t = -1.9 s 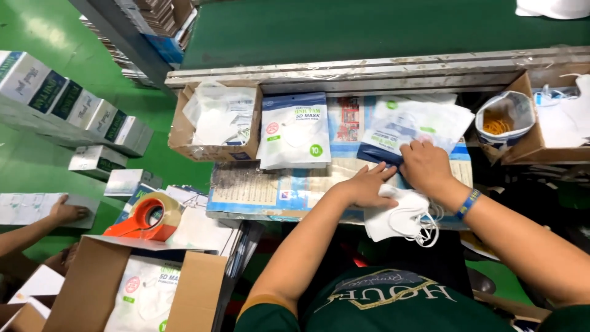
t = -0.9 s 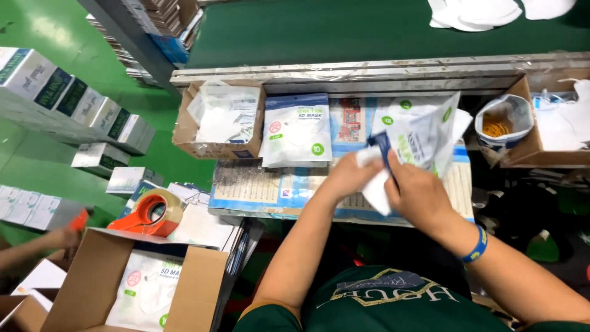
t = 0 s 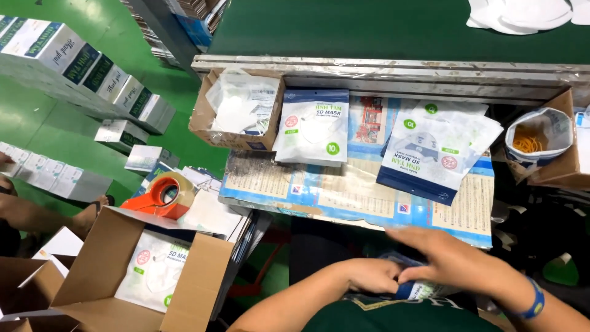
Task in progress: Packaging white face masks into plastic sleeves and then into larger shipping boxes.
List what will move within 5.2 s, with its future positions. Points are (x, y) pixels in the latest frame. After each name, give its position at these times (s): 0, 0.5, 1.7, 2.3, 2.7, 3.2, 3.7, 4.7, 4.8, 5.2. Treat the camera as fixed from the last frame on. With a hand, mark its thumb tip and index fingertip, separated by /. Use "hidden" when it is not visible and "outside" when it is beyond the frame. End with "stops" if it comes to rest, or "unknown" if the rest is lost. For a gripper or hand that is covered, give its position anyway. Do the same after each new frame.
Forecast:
white and blue mask pouch: (410, 281) (403, 246) (328, 139) (318, 175) (77, 263) (153, 246) hidden hidden hidden hidden
stack of filled mask pouches: (313, 127) (313, 127) (313, 127) (302, 179) (54, 281) (139, 257) hidden hidden hidden (149, 282)
stack of white face masks: (518, 15) (518, 15) (518, 15) hidden hidden hidden hidden (453, 13) (444, 36) (361, 184)
left hand: (402, 286)/(408, 274) (381, 235)/(382, 228) (320, 146)/(304, 122) (302, 193)/(295, 166) (59, 270)/(66, 238) (142, 237)/(124, 239) (126, 199)/(98, 204) (447, 26)/outside (440, 45)/outside (346, 186)/(339, 149)
right hand: (400, 279)/(385, 236) (397, 233)/(393, 221) (326, 136)/(327, 127) (328, 203)/(316, 176) (317, 232)/(291, 213) (338, 237)/(321, 220) (371, 239)/(353, 216) (467, 24)/(477, 16) (477, 37)/(485, 21) (364, 197)/(356, 157)

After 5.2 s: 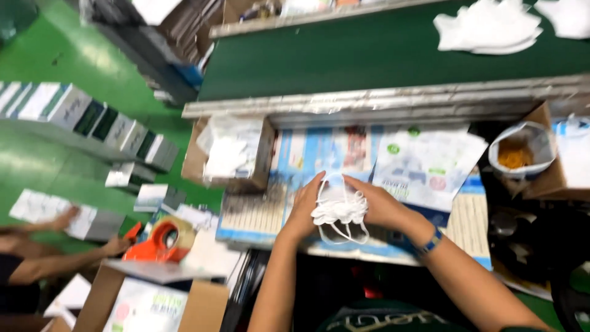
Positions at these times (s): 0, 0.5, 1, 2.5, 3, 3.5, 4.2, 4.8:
stack of white face masks: (339, 210) (345, 219) (355, 226) (379, 228) hidden hidden hidden hidden
white and blue mask pouch: (419, 177) (419, 177) (419, 177) (449, 204) (408, 247) (415, 276) (305, 177) (305, 177)
stack of white face masks: (567, 17) (567, 17) (567, 17) (567, 17) (567, 17) (567, 17) (567, 17) (488, 37)
left hand: (334, 208)/(323, 173) (340, 222)/(339, 199) (353, 243)/(355, 225) (385, 218)/(386, 213) (388, 259)/(404, 243) (378, 272)/(372, 240) (348, 114)/(339, 88) (443, 66)/(432, 53)
right hand: (352, 218)/(341, 179) (352, 220)/(356, 196) (362, 241)/(361, 217) (390, 229)/(395, 201) (377, 305)/(371, 295) (404, 266)/(410, 265) (400, 79)/(406, 63) (491, 43)/(529, 28)

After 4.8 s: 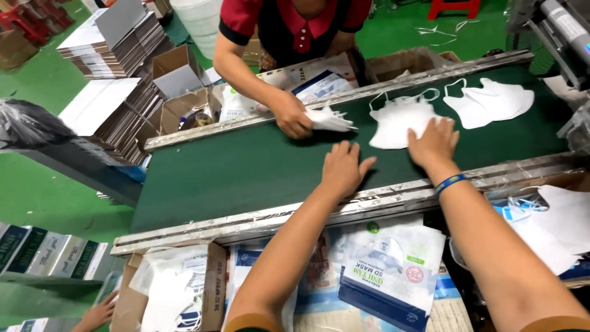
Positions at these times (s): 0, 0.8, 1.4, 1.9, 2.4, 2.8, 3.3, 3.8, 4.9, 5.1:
stack of white face masks: (406, 123) (351, 213) outside outside outside outside outside outside outside outside
white and blue mask pouch: (389, 275) (389, 275) (389, 275) (389, 275) (389, 275) (389, 275) (389, 275) (386, 271) (396, 311) (386, 327)
left hand: (374, 160)/(361, 147) (339, 229)/(335, 207) outside/(296, 298) outside outside outside outside outside/(382, 316) outside/(354, 320) outside/(355, 323)
right hand: (409, 130)/(436, 116) (373, 183)/(362, 184) outside outside outside outside outside (384, 314)/(391, 312) outside/(363, 323) outside/(350, 331)

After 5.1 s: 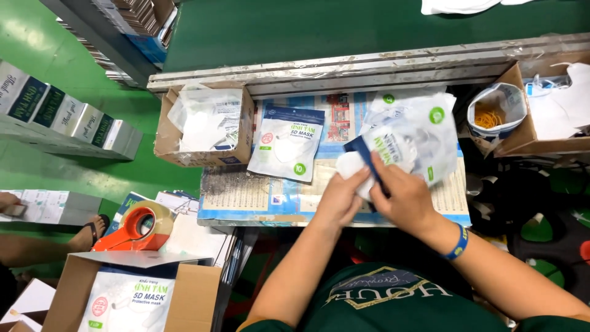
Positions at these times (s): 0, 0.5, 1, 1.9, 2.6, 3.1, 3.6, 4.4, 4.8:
white and blue mask pouch: (406, 150) (408, 271) (370, 230) (212, 148) stops
white printed cardboard mask box: (131, 291) (131, 291) (131, 291) (131, 291) (129, 280) (129, 276) (137, 272) (115, 264) (101, 293)
orange tape dispenser: (136, 229) (136, 229) (136, 229) (136, 229) (136, 229) (136, 229) (106, 221) (97, 216) (103, 235)
left hand: (368, 171)/(373, 163) (396, 280)/(405, 279) (353, 209)/(348, 206) outside (177, 295)/(110, 301) (126, 313)/(81, 329) (123, 307)/(96, 312) (98, 271)/(87, 260) (62, 262)/(87, 252)
right hand: (375, 184)/(374, 151) (393, 268)/(379, 245) (376, 206)/(377, 205) (226, 191)/(215, 186) (139, 298)/(104, 277) (105, 241)/(124, 230) (83, 232)/(99, 221) (75, 208)/(99, 199) (95, 235)/(112, 226)

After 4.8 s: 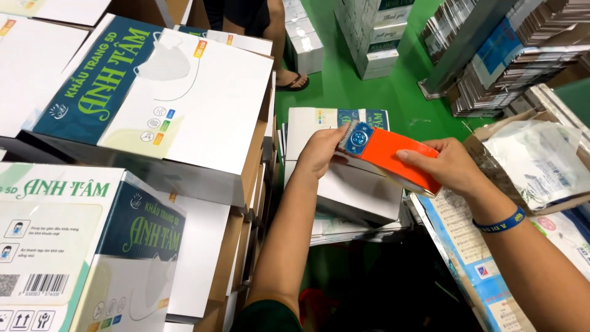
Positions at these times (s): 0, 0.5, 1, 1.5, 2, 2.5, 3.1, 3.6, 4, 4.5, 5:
white printed cardboard mask box: (355, 184) (355, 184) (350, 182) (350, 184) (347, 181) (342, 188) (346, 206) (346, 213) (419, 169) (439, 103) (439, 103)
orange tape dispenser: (392, 155) (381, 166) (372, 169) (381, 174) (447, 207) (415, 148) (359, 133) (355, 146) stops
white printed cardboard mask box: (152, 101) (152, 101) (152, 101) (152, 101) (152, 101) (152, 101) (152, 101) (152, 101) (152, 101) (152, 101) (207, 85)
left hand: (344, 124)/(353, 138) (306, 136)/(309, 145) (310, 155)/(306, 162) (310, 146)/(298, 125) (326, 170)/(305, 133) (316, 194)/(299, 163) (323, 210)/(313, 181) (316, 213)/(310, 190) (382, 197)/(356, 150) (421, 157)/(382, 122) (287, 128)/(270, 102)
right hand: (403, 156)/(403, 159) (384, 163)/(407, 174) (360, 162)/(398, 170) (375, 166)/(409, 175) (441, 171)/(452, 194) (417, 132)/(436, 144) (360, 142)/(371, 131) (395, 213)/(399, 188) (478, 177)/(516, 143) unknown

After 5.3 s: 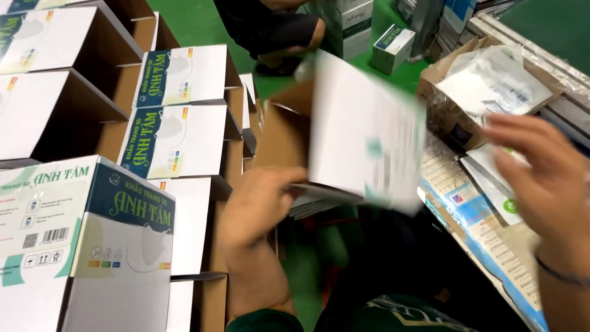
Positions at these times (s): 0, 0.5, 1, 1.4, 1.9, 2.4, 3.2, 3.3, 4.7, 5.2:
white printed cardboard mask box: (341, 134) (340, 178) (329, 177) (296, 150) (562, 198) stops
stack of white face masks: hidden hidden hidden hidden outside outside outside outside (520, 299) outside
left hand: (291, 177)/(298, 161) (349, 258)/(348, 215) (338, 226)/(333, 212) (315, 185)/(307, 172) (485, 197)/(492, 191) outside outside outside (509, 306)/(514, 290) outside
right hand: (480, 153)/(474, 131) (333, 147)/(326, 106) (354, 133)/(364, 89) outside outside outside outside outside outside outside

